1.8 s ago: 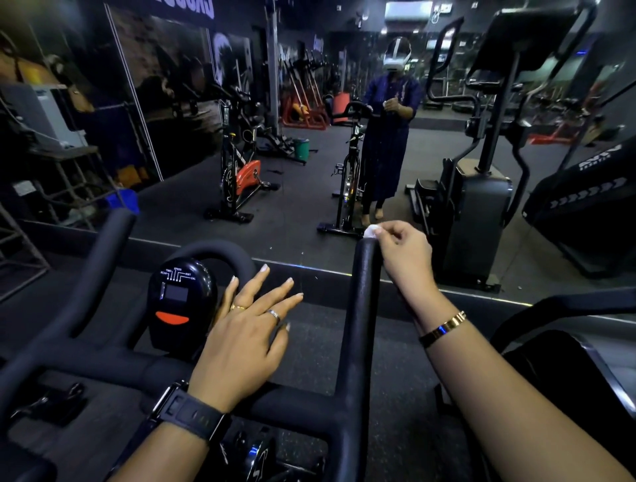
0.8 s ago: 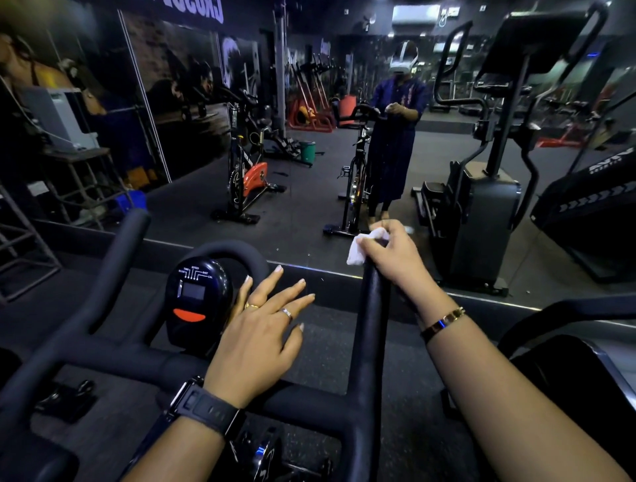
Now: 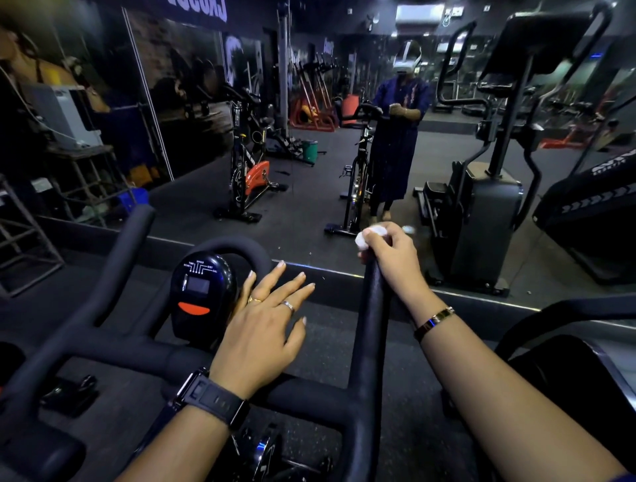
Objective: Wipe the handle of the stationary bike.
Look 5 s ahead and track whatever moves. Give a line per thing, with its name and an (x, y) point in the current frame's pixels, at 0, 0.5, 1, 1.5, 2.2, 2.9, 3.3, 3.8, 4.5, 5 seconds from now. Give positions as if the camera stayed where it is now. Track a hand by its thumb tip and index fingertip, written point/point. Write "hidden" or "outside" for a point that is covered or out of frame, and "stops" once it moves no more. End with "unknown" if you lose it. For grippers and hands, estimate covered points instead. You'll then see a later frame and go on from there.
white wipe: (370, 237) (385, 232) (369, 247) (389, 262) (364, 335) (370, 385) outside (338, 452) (245, 383) (239, 377)
left hand: (304, 316)/(311, 283) (304, 315)/(311, 281) (303, 316)/(310, 282) (301, 315)/(309, 281) (300, 316)/(311, 286) (302, 320)/(312, 298) (300, 324)/(313, 301) (266, 358)/(286, 330) (183, 356)/(182, 322) (179, 360)/(179, 322)
right hand: (367, 231)/(364, 239) (384, 228)/(370, 236) (382, 242)/(373, 238) (373, 285)/(370, 273) (372, 345)/(365, 342) (388, 401)/(372, 380) outside (351, 457)/(332, 450) (262, 389)/(245, 391) (251, 404)/(247, 411)

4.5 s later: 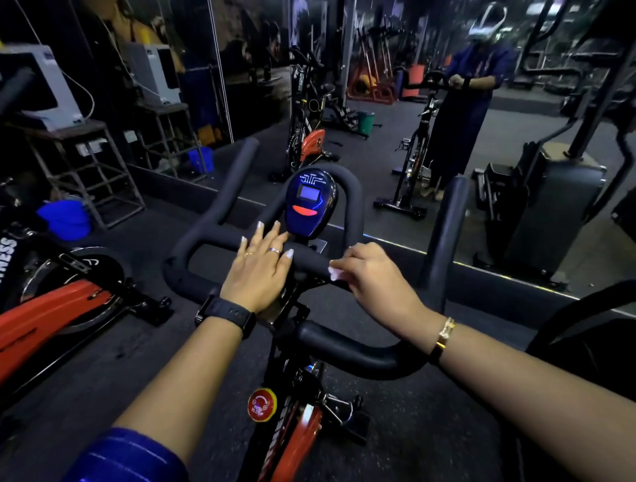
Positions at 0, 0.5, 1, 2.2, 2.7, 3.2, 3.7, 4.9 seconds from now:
white wipe: (336, 272) (334, 265) (317, 261) (360, 270) (385, 279) (337, 259) (344, 181) (337, 250)
left hand: (288, 249)/(284, 228) (285, 251)/(283, 228) (287, 249)/(283, 226) (288, 253)/(275, 217) (295, 262)/(279, 222) (312, 223)/(291, 181) (316, 224)/(303, 182) (315, 222)/(302, 182)
right hand: (348, 279)/(336, 277) (342, 285)/(338, 289) (325, 270)/(320, 271) (379, 278)/(359, 272) (405, 284)/(382, 274) (348, 261)/(339, 259) (355, 181)/(341, 176) (369, 257)/(340, 250)

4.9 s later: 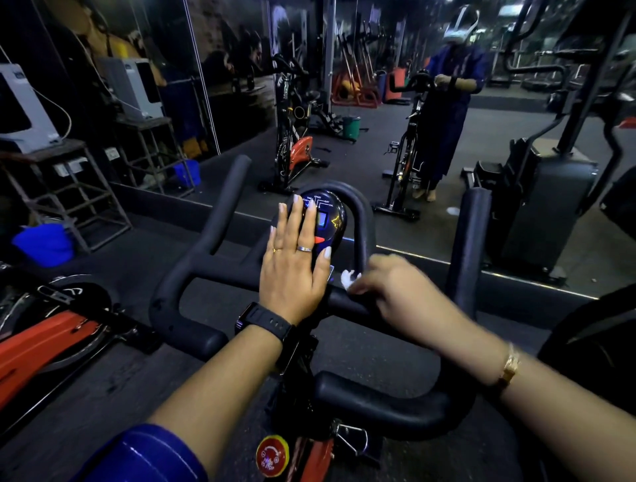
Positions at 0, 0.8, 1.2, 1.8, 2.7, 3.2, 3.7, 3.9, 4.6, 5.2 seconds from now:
white wipe: (350, 279) (355, 199) (360, 250) (355, 261) (353, 353) (360, 379) (369, 409) (405, 424) (422, 394) (348, 385)
right hand: (388, 285)/(354, 279) (380, 212)/(366, 198) (388, 270)/(370, 249) (363, 263)/(356, 267) (369, 358)/(341, 346) (294, 391)/(298, 389) (382, 447)/(353, 416) (409, 464)/(396, 420) (437, 405)/(425, 371) (350, 403)/(348, 363)

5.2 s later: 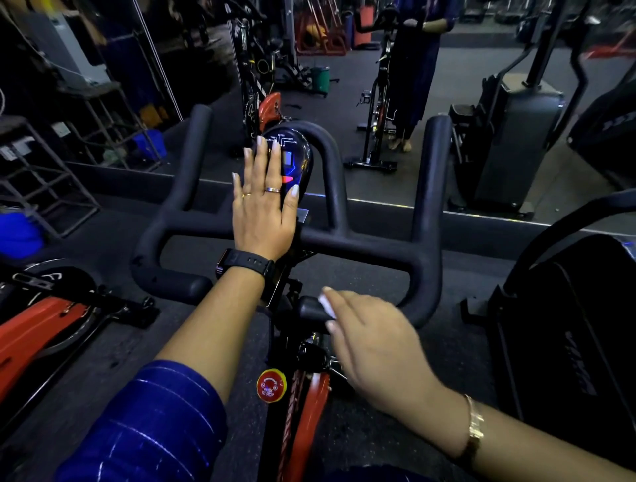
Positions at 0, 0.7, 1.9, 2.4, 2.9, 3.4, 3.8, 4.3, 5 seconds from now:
white wipe: (327, 305) hidden (408, 263) (450, 247) (439, 316) (446, 338) (449, 267) (454, 185) (425, 126)
right hand: (330, 319)/(326, 288) (380, 256)/(341, 228) (435, 305)/(402, 269) (449, 241)/(439, 233) (426, 315)/(432, 316) (443, 310)/(429, 313) (438, 267)/(426, 253) (449, 175)/(436, 173) (440, 122)/(419, 126)

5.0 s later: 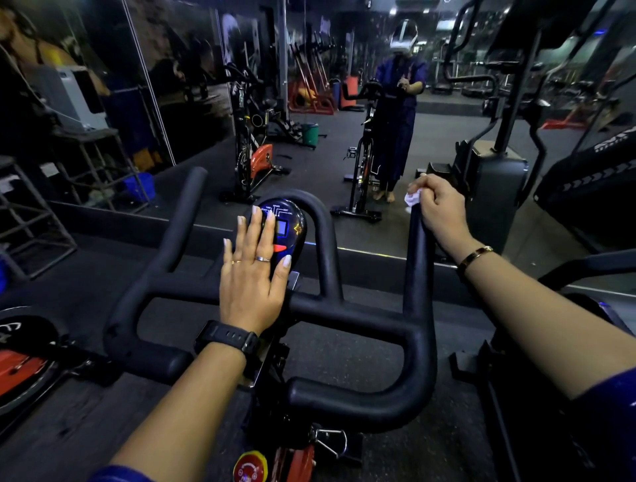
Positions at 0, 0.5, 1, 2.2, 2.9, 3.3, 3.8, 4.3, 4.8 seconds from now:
white wipe: (412, 199) (426, 245) (389, 367) (336, 394) (410, 369) outside hidden hidden hidden
left hand: (283, 256)/(263, 214) (284, 256)/(264, 214) (285, 255)/(265, 213) (283, 260)/(266, 221) outside/(222, 435) outside unknown
right hand: (426, 196)/(408, 198) (415, 268)/(400, 272) (408, 373)/(383, 353) (347, 409)/(307, 397) (399, 413)/(374, 376) outside unknown

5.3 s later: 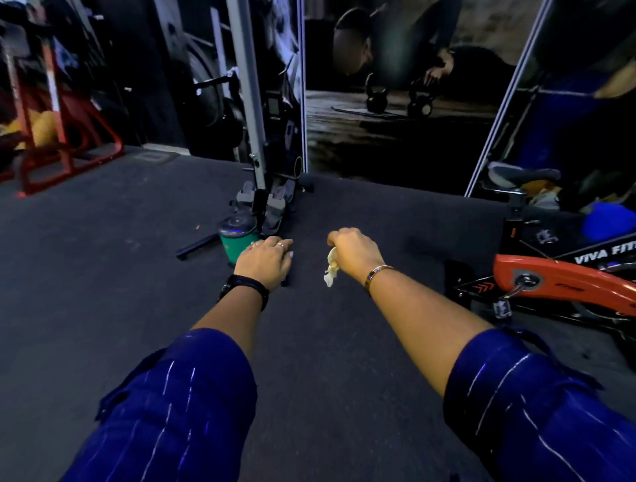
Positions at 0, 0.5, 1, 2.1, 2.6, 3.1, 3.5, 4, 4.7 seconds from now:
white wipe: (331, 267) (389, 219) (453, 203) outside outside outside outside outside outside
left hand: (289, 252)/(288, 240) (364, 197)/(364, 189) (430, 179)/(433, 175) outside outside outside outside outside outside
right hand: (342, 252)/(335, 241) (400, 202)/(399, 200) (464, 190)/(466, 190) outside outside outside outside outside outside

